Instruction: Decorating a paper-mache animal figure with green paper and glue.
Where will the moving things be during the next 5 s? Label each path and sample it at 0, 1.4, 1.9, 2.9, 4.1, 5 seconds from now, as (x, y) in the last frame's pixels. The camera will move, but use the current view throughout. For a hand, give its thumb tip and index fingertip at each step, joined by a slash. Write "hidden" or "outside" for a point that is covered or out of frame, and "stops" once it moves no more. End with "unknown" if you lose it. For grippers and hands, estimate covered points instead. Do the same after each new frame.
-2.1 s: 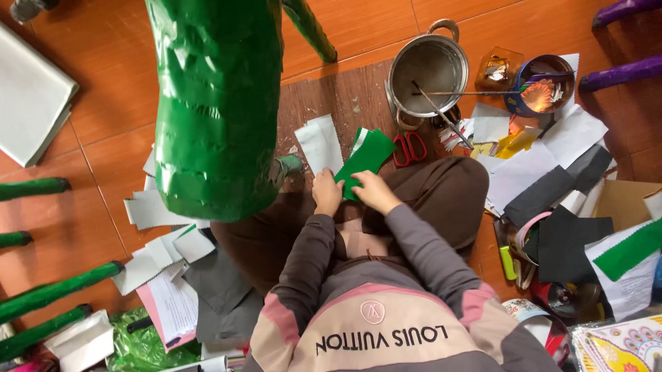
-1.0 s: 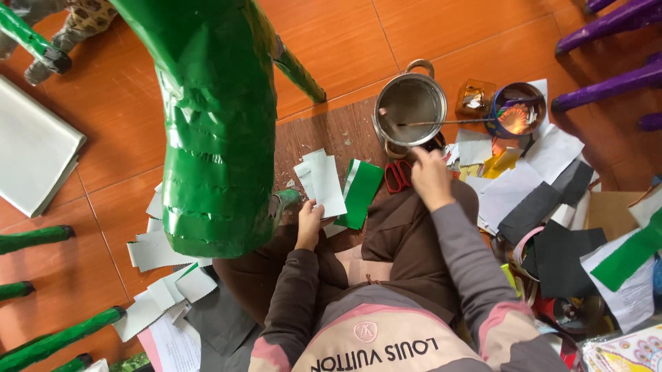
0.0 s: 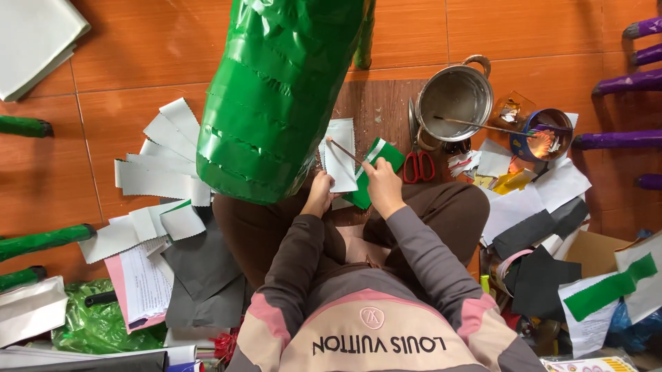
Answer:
thin glue applicator stick: (349, 154) (355, 148) (378, 143) (443, 138) stops
green paper strip with white back: (340, 155) (342, 153) (346, 150) (362, 157) outside outside
left hand: (333, 179)/(336, 171) (333, 171)/(341, 168) (337, 169)/(345, 166) (344, 155)/(344, 148) outside outside
right hand: (374, 176)/(364, 164) (376, 171)/(369, 161) (399, 166)/(394, 157) (366, 154)/(375, 120) outside outside

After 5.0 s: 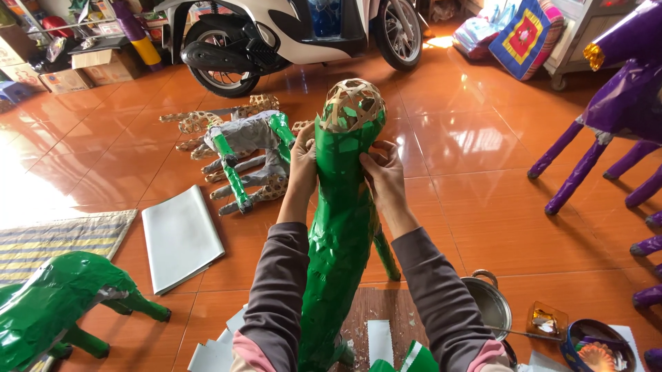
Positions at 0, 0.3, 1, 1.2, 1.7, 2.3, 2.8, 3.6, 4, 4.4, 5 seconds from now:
thin glue applicator stick: (483, 333) (483, 333) (483, 333) (483, 333) (483, 333) (483, 333) (483, 333) (483, 333) (483, 333) (489, 330) (461, 331)
stack of green paper strips: (417, 360) (417, 360) (417, 360) (417, 360) (417, 360) (414, 353) (413, 366) (519, 352) (548, 356) (551, 369) (551, 369)
green paper strip with white back: hidden hidden hidden hidden hidden (381, 362) outside (383, 354) (386, 352) (386, 351) (394, 349)
left hand: (322, 136)/(319, 121) (327, 136)/(330, 126) (301, 120)/(314, 114) (308, 116)/(331, 106) (288, 114)/(304, 109) outside/(360, 364) (368, 367)/(369, 369) outside/(376, 364) outside/(377, 359) (387, 370)/(379, 360) (397, 371)/(391, 347)
right hand: (364, 155)/(376, 142) (364, 153)/(364, 147) (374, 139)/(380, 129) (374, 128)/(390, 112) (395, 136)/(411, 128) outside/(405, 370) (425, 353)/(421, 327) outside/(555, 370) (574, 365)/(600, 368) (524, 336)/(527, 336) (463, 356)/(458, 346)

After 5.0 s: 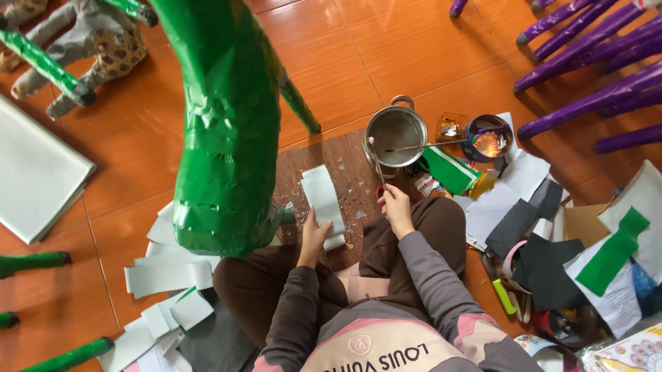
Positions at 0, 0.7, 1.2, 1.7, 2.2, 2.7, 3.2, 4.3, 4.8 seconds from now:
thin glue applicator stick: (379, 167) (319, 203) (311, 214) (324, 250) (339, 232) (316, 192) (329, 196) hidden hidden
green paper strip with white back: (325, 205) (313, 209) (309, 206) (310, 204) (308, 208) (311, 209) (313, 209) (316, 187) (262, 129)
left hand: (332, 221)/(322, 204) (313, 217)/(316, 217) (309, 228)/(314, 225) (308, 226)/(313, 225) (308, 229)/(316, 226) (308, 230)/(317, 227) (311, 231)/(318, 229) (303, 190)/(292, 181) (204, 110)/(200, 105)
right hand: (384, 190)/(379, 182) (339, 215)/(332, 206) (342, 229)/(327, 216) (349, 266)/(342, 256) (363, 253)/(354, 242) (340, 215)/(329, 196) (351, 216)/(338, 200) (332, 182)/(333, 180) (303, 144)/(297, 140)

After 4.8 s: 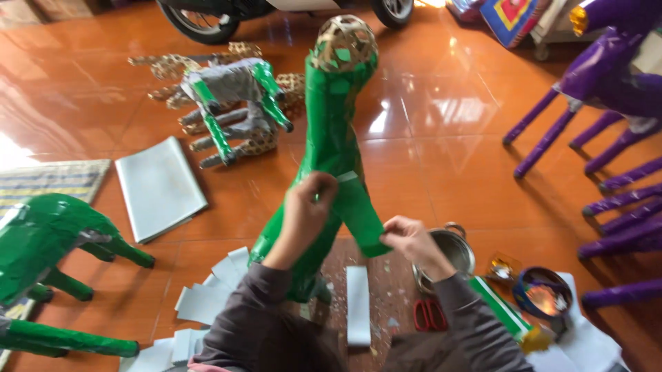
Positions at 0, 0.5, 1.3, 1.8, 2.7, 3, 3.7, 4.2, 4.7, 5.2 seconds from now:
green paper-mache horse with woven bamboo head: (326, 170) (326, 170) (326, 170) (325, 189) (326, 223) (322, 230) (310, 228) (306, 222) (299, 228) (303, 214)
green paper strip with white back: (360, 214) (328, 84) (333, 86) (336, 107) (311, 171) (303, 179) (289, 173) (286, 164) (291, 165) (285, 158)
left hand: (333, 188)/(333, 184) (256, 68)/(261, 69) (280, 72)/(293, 81) (310, 86)/(321, 88) (285, 118)/(292, 101) (280, 125)/(288, 108) (288, 140)/(293, 109) (274, 133)/(286, 115) (277, 122)/(288, 108) (277, 130)/(286, 117)
right hand: (383, 238)/(379, 233) (384, 79)/(382, 67) (365, 110)/(361, 103) (362, 118)/(356, 117) (358, 162)/(353, 156) (350, 164)/(346, 160) (328, 157)/(321, 141) (322, 153)/(322, 138) (347, 148)/(363, 126) (379, 137)/(384, 112)

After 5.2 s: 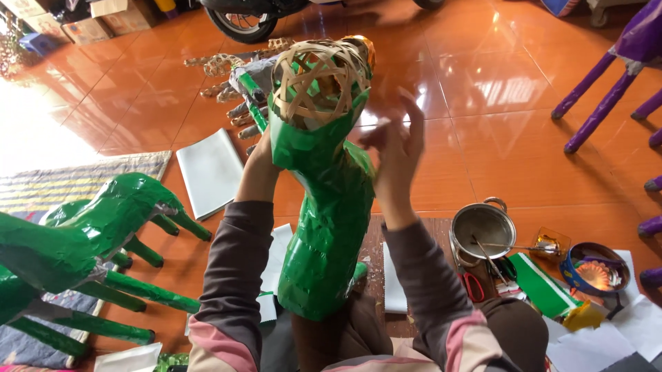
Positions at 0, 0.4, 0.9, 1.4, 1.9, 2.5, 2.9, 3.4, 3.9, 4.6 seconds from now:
green paper-mache horse with woven bamboo head: (331, 196) (314, 223) (336, 194) (355, 199) (343, 151) (352, 157) (362, 181) (369, 172) stops
thin glue applicator stick: (490, 260) (490, 260) (490, 260) (490, 260) (490, 260) (490, 260) (490, 260) (490, 260) (472, 257) (468, 261)
green paper strip with white back: (312, 145) (322, 150) (346, 130) (378, 134) hidden hidden hidden hidden hidden hidden
green paper strip with white back: (393, 281) (393, 281) (393, 281) (393, 281) (393, 281) (393, 281) (393, 281) (393, 281) (393, 281) (407, 275)
left hand: (304, 119)/(311, 107) (311, 122)/(321, 126) (326, 120)/(338, 120) (361, 124)/(373, 123) (251, 190)/(262, 182) (362, 247)/(350, 234) (344, 261)/(338, 240) (345, 249)/(340, 235) (370, 293)/(367, 284) (394, 307)/(385, 303)
right hand: (394, 115)/(400, 92) (325, 196)/(350, 158) (386, 207)/(377, 182) (382, 204)/(375, 196) (391, 181)/(392, 174) (363, 240)/(372, 220) (395, 252)/(399, 245) (396, 240)/(407, 223) (465, 265)/(473, 257) (464, 289)/(466, 275)

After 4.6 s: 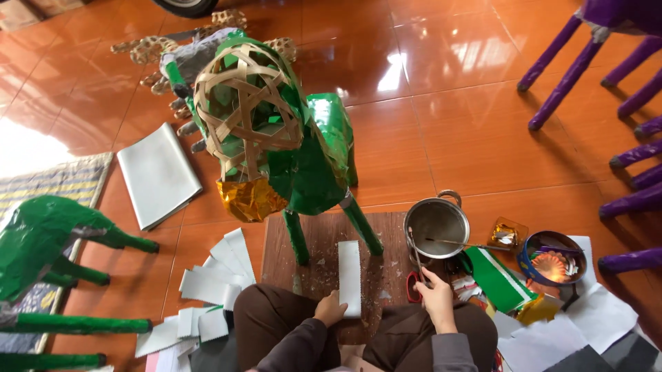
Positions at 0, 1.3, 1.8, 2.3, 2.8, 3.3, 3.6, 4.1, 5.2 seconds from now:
thin glue applicator stick: (417, 256) (357, 279) (337, 268) (337, 324) (350, 290) (350, 263) (337, 262) (407, 250) (336, 326)
green paper strip with white back: (350, 278) (341, 275) (342, 286) (351, 274) (349, 282) (340, 278) (342, 275) (328, 259) (271, 212)
left hand: (349, 302)/(341, 298) (331, 303)/(332, 300) (338, 312)/(343, 312) (346, 297)/(347, 301) (344, 305)/(350, 304) (334, 302)/(328, 292) (334, 307)/(343, 300) (314, 277)/(315, 270) (178, 246)/(169, 238)
right hand: (417, 282)/(421, 266) (375, 305)/(369, 307) (352, 287)/(348, 277) (354, 350)/(351, 338) (362, 312)/(358, 298) (359, 284)/(354, 269) (348, 284)/(340, 269) (413, 280)/(414, 266) (353, 177)/(356, 182)

